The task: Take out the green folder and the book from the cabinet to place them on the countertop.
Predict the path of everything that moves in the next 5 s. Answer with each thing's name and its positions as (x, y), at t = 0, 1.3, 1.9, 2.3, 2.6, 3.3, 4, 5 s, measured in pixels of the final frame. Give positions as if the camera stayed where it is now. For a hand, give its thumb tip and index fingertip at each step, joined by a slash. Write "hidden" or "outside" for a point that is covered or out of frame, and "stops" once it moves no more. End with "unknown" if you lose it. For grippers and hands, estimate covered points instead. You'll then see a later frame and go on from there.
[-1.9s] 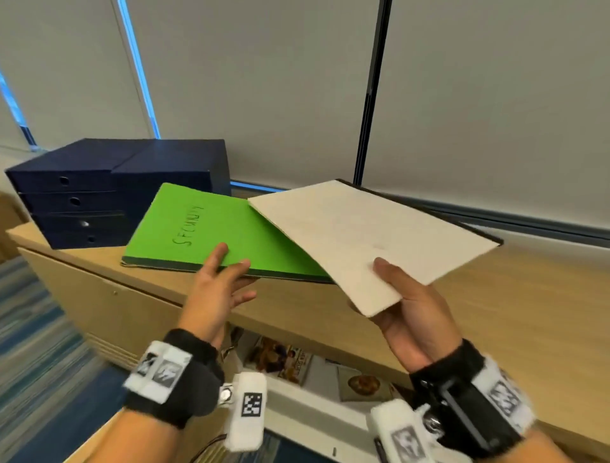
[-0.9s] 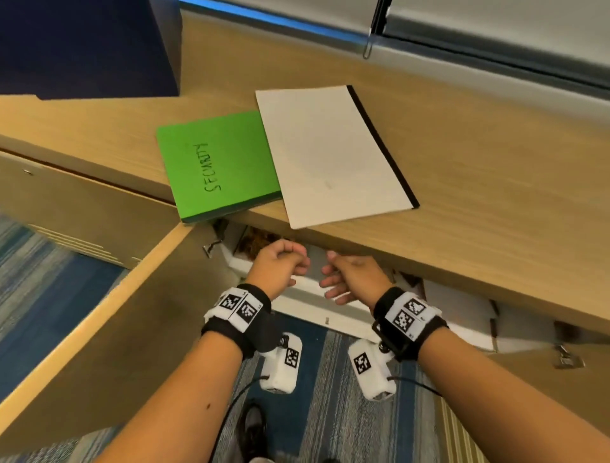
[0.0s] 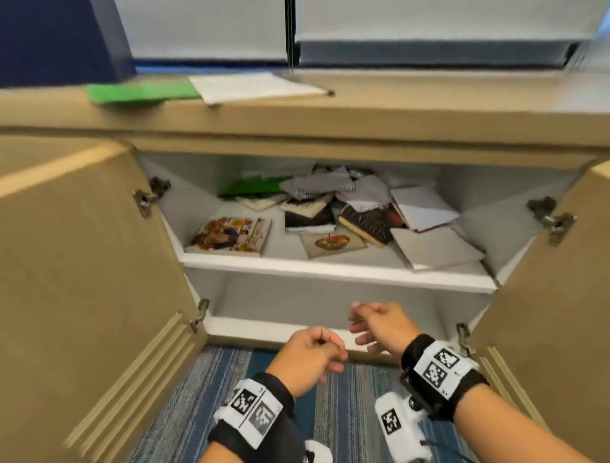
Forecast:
plain glossy green folder: (255, 187) (255, 187) (253, 180) (257, 210) (249, 248) (218, 214) outside (230, 96)
left hand: (339, 346)/(344, 346) (263, 244)/(265, 242) (255, 243)/(257, 240) (251, 214)/(259, 223) (260, 241)/(263, 246) (268, 181)/(286, 207) outside (293, 198)/(299, 199)
right hand: (352, 302)/(349, 319) (271, 205)/(274, 196) (274, 195)/(278, 188) (275, 234)/(272, 221) (281, 266)/(273, 262) (330, 212)/(305, 202) outside (392, 237)/(388, 223)

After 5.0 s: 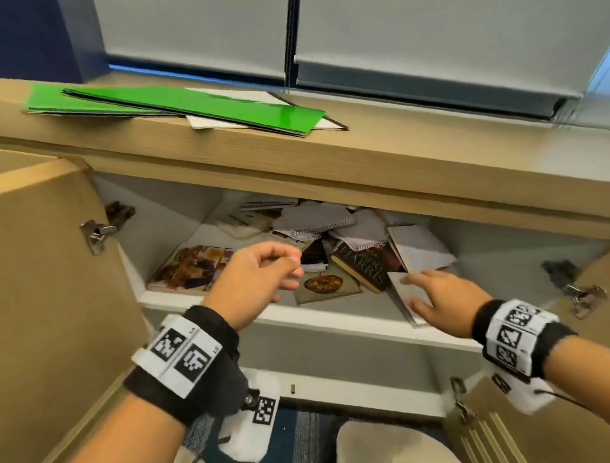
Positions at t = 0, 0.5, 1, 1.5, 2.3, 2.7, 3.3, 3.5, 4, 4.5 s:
spiral notebook with grey cardboard cover: (408, 291) (433, 294) (416, 309) (395, 326) (481, 218) outside (527, 151) stops
left hand: (296, 254)/(304, 255) (400, 316)/(412, 317) (404, 340)/(399, 334) (384, 336)/(371, 340) (336, 252)/(367, 284) (343, 265)/(360, 292) (319, 283)/(327, 297) (318, 285)/(325, 296) (303, 291)/(297, 283) (307, 289)/(311, 290)
right hand: (406, 297)/(398, 277) (414, 324)/(433, 311) (416, 342)/(413, 341) (416, 367)/(401, 313) outside outside (479, 159)/(469, 161) (419, 241)/(414, 245) (364, 292)/(365, 259) (371, 282)/(372, 246)

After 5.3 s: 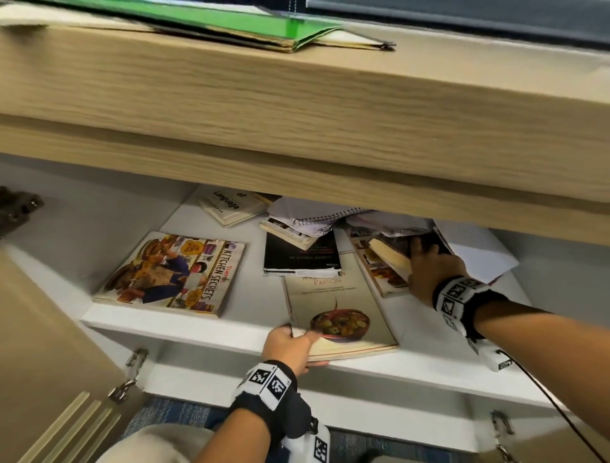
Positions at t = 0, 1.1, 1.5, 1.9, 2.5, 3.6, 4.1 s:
dark Robert Harris hardcover book: (405, 253) (577, 384) outside hidden outside outside outside
white lined spiral notebook: (391, 223) (391, 223) (391, 223) (391, 223) (391, 223) (391, 223) (391, 268)
left hand: (321, 329)/(310, 337) (448, 378)/(412, 296) outside/(590, 347) unknown

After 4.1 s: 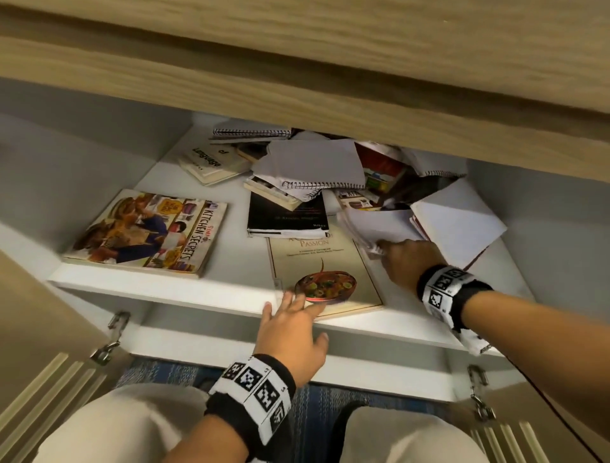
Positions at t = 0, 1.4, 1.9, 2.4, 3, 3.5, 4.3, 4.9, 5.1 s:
white lined spiral notebook: (379, 229) (336, 286) (336, 286) (388, 301) hidden hidden hidden outside outside
white notebook with red cover: (457, 221) (457, 215) (462, 223) (505, 248) hidden hidden outside stops
left hand: (329, 327)/(327, 293) (320, 302)/(307, 301) (321, 301)/(308, 304) (365, 313)/(359, 304) unknown
right hand: (387, 253)/(377, 246) (431, 257)/(445, 215) (450, 258)/(442, 247) (568, 259)/(540, 241) unknown

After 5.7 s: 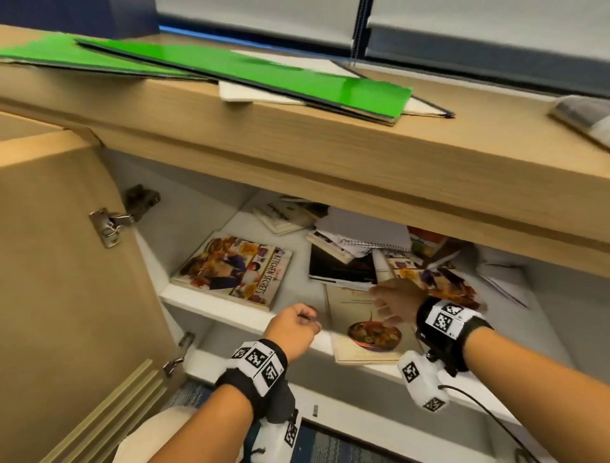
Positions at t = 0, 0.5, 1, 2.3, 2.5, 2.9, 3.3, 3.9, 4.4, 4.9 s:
cream cookbook with a food bowl picture: (370, 325) (370, 325) (370, 325) (399, 358) (385, 359) (378, 363) (395, 334) (479, 409) outside hidden
black Data-Driven DEI book: (341, 267) (341, 267) (339, 266) (339, 320) (342, 312) (348, 317) (355, 299) (365, 318) (383, 335) (417, 276)
left hand: (319, 324)/(319, 317) (302, 301)/(302, 288) (309, 281)/(307, 267) (322, 311)/(315, 321) (322, 298)/(314, 317) (333, 308)/(327, 328) (330, 299)/(336, 312) (351, 327)/(351, 337) (374, 358)/(369, 371) unknown
right hand: (368, 291)/(371, 293) (367, 264)/(371, 281) (367, 270)/(368, 280) (401, 341)/(431, 335) (403, 358)/(422, 365) (387, 350)/(403, 358) (426, 321)/(425, 328) (509, 352)/(516, 361) outside unknown

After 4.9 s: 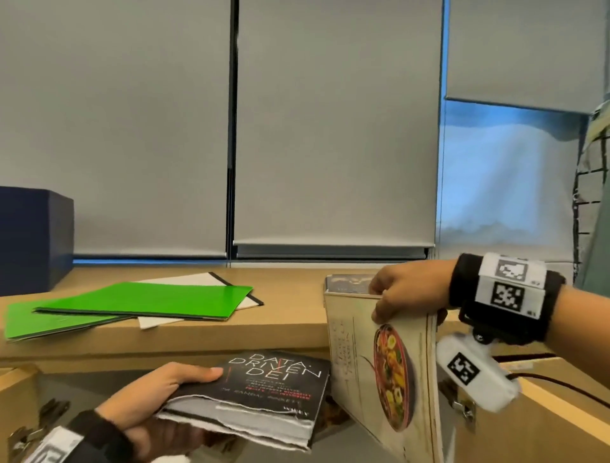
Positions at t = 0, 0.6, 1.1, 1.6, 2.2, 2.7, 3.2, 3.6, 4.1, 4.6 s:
cream cookbook with a food bowl picture: (386, 372) (422, 271) (409, 277) hidden hidden hidden hidden hidden hidden hidden
black Data-Driven DEI book: (257, 393) (262, 279) (282, 294) stops
paperback A Church in Search of Itself: (224, 421) (224, 421) (224, 421) (224, 421) (224, 421) (217, 431) (174, 452) outside outside outside
Kitchen Secrets cookbook: (128, 462) (128, 462) (128, 462) (128, 462) (128, 462) (128, 462) (128, 462) (111, 448) (163, 426) (203, 436)
left hand: (226, 390)/(242, 399) (242, 281)/(250, 289) (291, 292)/(292, 290) (281, 317)/(290, 315) (184, 453)/(188, 448) (199, 425)/(200, 438) outside outside outside outside
right hand: (372, 316)/(377, 310) (446, 236)/(449, 244) (435, 277)/(432, 273) (337, 351)/(338, 363) (231, 447)/(238, 456) (231, 441)/(230, 445) (204, 427)/(210, 429) (171, 430)/(177, 419) (185, 436)/(190, 431) (221, 413)/(224, 415)

